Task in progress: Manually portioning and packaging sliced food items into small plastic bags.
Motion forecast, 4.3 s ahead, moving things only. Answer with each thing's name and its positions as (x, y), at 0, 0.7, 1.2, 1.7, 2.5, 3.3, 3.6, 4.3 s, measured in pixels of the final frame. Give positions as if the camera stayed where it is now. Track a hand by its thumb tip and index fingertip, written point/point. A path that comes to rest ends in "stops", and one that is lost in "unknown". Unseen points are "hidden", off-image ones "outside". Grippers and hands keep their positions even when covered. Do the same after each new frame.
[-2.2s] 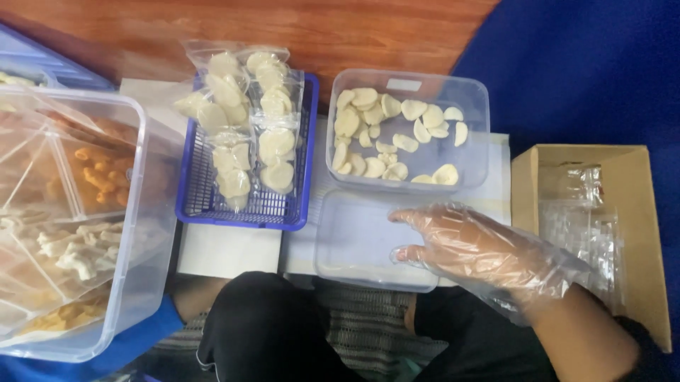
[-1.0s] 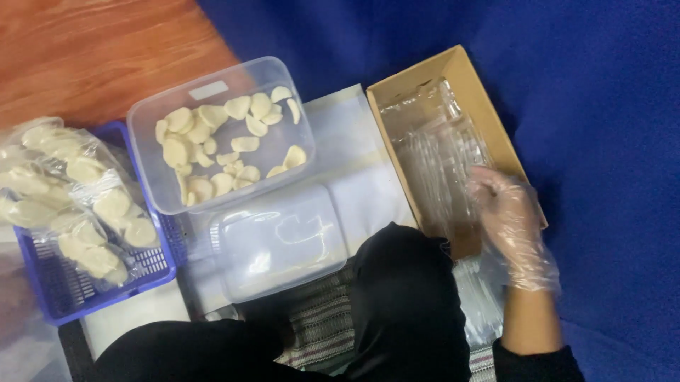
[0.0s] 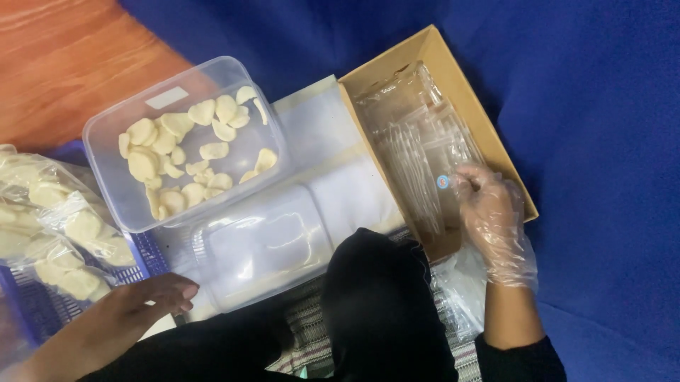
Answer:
clear zip bag: hidden hidden hidden hidden (453, 156) (470, 131) (361, 147) (119, 247)
left hand: (186, 290)/(198, 299) (218, 276)/(223, 279) (218, 277)/(223, 274) (220, 278)/(224, 269) (216, 280)/(221, 270) (211, 286)/(212, 274) (210, 274)/(211, 244) (7, 279)/(86, 220)
right hand: (460, 180)/(455, 168) (439, 194)/(431, 170) (437, 185)/(462, 157) (442, 195)/(435, 191) (448, 185)/(456, 177) (484, 166)/(476, 159) (383, 190)/(375, 172) (163, 274)/(164, 263)

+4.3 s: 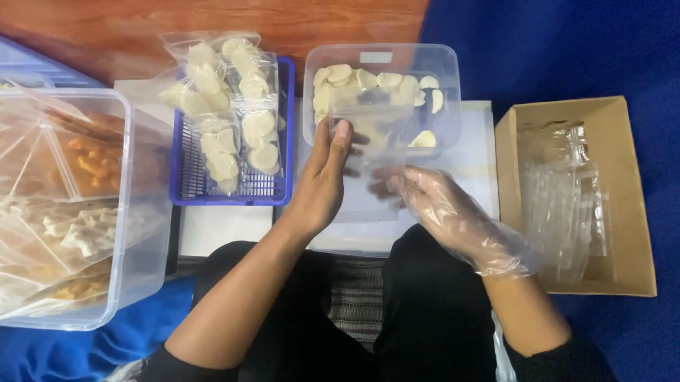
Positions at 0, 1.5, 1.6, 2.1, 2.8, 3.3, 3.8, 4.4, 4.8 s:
clear zip bag: hidden hidden hidden (586, 202) (500, 154) (658, 225) hidden hidden hidden
left hand: (346, 121)/(343, 114) (373, 219)/(357, 203) (373, 218)/(357, 203) (359, 216)/(347, 204) (392, 202)/(387, 172) (365, 229)/(367, 208) (536, 213)/(544, 213) (503, 221)/(508, 211) (516, 227)/(515, 213)
right hand: (384, 179)/(366, 175) (580, 239)/(622, 206) (586, 227)/(623, 191) (582, 176)/(574, 177) (546, 163)/(538, 165) (679, 219)/(678, 209) (572, 216)/(580, 201) (557, 230)/(561, 216) (555, 224)/(561, 223)

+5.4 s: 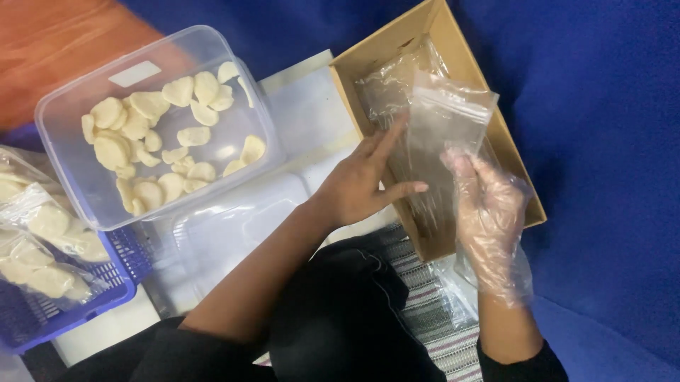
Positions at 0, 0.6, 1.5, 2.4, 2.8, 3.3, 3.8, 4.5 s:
narrow clear zip bag: (444, 143) (177, 245) (150, 275) (95, 263) (96, 254) (93, 260) (69, 268) (61, 287)
stack of pale round slices: hidden hidden hidden hidden hidden (119, 168) (70, 180) (77, 257)
left hand: (418, 187)/(400, 118) (229, 275)/(108, 197) (151, 345)/(36, 300) (135, 248)/(82, 240) (133, 240)/(83, 231) (125, 241)/(75, 229) (118, 232)/(49, 221) (141, 249)/(58, 229)
right hand: (442, 155)/(440, 149) (230, 268)/(227, 254) (229, 250)/(206, 200) (133, 171)/(112, 149) (98, 164)/(82, 136) (124, 190)/(121, 158) (57, 183)/(90, 161) (71, 254)/(78, 239)

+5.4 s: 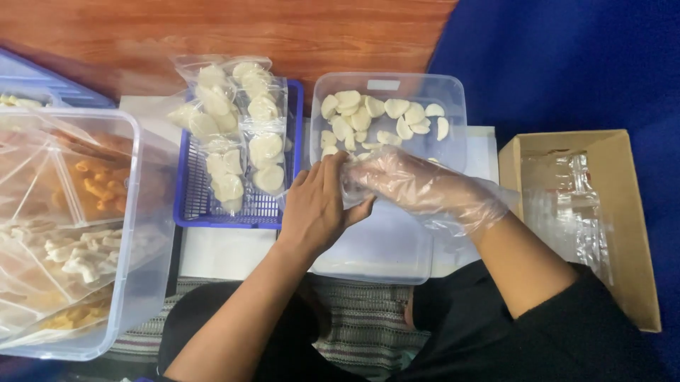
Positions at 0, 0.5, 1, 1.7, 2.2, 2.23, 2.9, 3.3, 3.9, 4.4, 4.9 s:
narrow clear zip bag: (338, 186) (322, 182) (320, 179) (316, 178) (315, 180) (316, 181) (335, 187) (323, 195) (341, 147) (329, 173) (322, 174)
stack of pale round slices: hidden hidden hidden hidden hidden hidden hidden hidden (304, 168) (296, 193) (291, 193)
pale oval slice: hidden hidden hidden (355, 158) (367, 131) (368, 132) (364, 167) (359, 168) (349, 169) (341, 190) (325, 178)
left hand: (377, 195)/(344, 155) (358, 185)/(320, 154) (357, 185)/(316, 152) (356, 187)/(311, 154) (364, 185)/(320, 149) (366, 185)/(321, 148) (383, 195)/(341, 150) (380, 215)/(344, 152) (314, 177)/(306, 179) (302, 179)/(323, 187) (300, 184)/(317, 179)
right hand: (357, 168)/(355, 177) (393, 160)/(399, 148) (378, 161)/(359, 139) (353, 161)/(349, 145) (374, 132)/(373, 122) (375, 132)/(373, 122) (361, 168)/(351, 153) (327, 212)/(333, 211) (390, 159)/(363, 163) (373, 204)/(354, 175) (363, 201)/(345, 172)

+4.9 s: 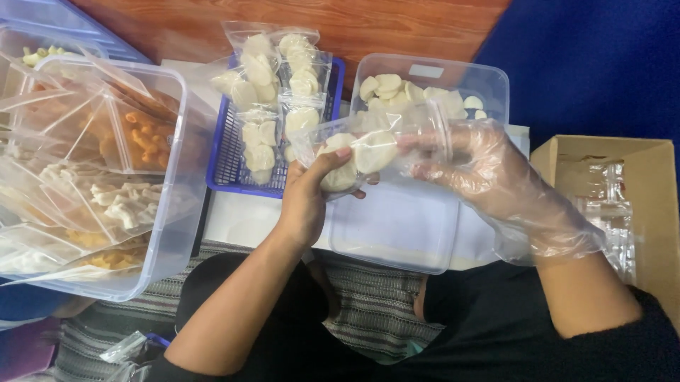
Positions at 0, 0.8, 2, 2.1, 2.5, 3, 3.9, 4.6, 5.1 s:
narrow clear zip bag: (372, 146) (378, 136) (374, 134) (378, 131) (377, 147) (376, 147) (369, 160) (361, 145) (341, 131)
stack of pale round slices: (337, 163) (340, 163) (326, 152) (329, 150) (335, 156) (334, 157) (326, 168) (315, 149) (303, 135)
pale oval slice: (374, 151) (377, 151) (370, 144) (372, 141) (377, 156) (377, 161) (373, 184) (360, 163) (342, 148)
left hand: (348, 154)/(362, 153) (347, 148)/(360, 165) (347, 156)/(352, 167) (347, 153)/(362, 163) (368, 163)/(367, 162) (369, 162)/(368, 167) (369, 179)/(357, 173) (351, 149)/(345, 154) (336, 133)/(330, 142)
right hand: (412, 175)/(397, 146) (416, 157)/(404, 137) (419, 154)/(397, 133) (421, 155)/(398, 130) (418, 171)/(405, 170) (411, 175)/(398, 138) (398, 179)/(404, 189) (475, 93)/(441, 138) (428, 150)/(438, 148)

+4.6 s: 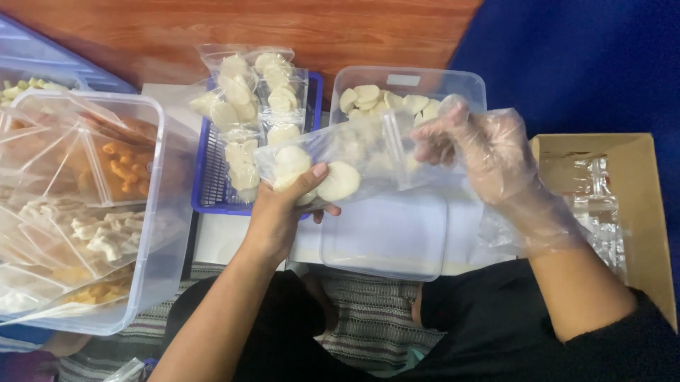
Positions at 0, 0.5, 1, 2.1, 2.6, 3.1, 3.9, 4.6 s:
narrow clear zip bag: (338, 162) (318, 149) (329, 151) (328, 164) (331, 183) (332, 185) (333, 183) (336, 189)
stack of pale round slices: (292, 170) (280, 156) (288, 157) (281, 172) (288, 183) stops
pale oval slice: (338, 180) (321, 166) (331, 169) (327, 182) (334, 200) (334, 200) (335, 198) (335, 205)
pale curved slice: hidden (407, 160) (416, 95) (383, 151) (373, 187) (374, 185) (372, 174) (362, 180)
left hand: (327, 168)/(323, 172) (313, 152)/(308, 159) (324, 157)/(318, 166) (321, 173)/(317, 180) (331, 192)/(323, 189) (330, 191)/(323, 187) (333, 192)/(324, 186) (331, 198)/(325, 193)
right hand: (441, 109)/(414, 152) (411, 158)/(422, 155) (425, 95)/(430, 94) (396, 151)/(398, 153) (396, 180)/(377, 165) (402, 194)/(382, 168) (383, 171)/(377, 171) (384, 180)/(404, 161)

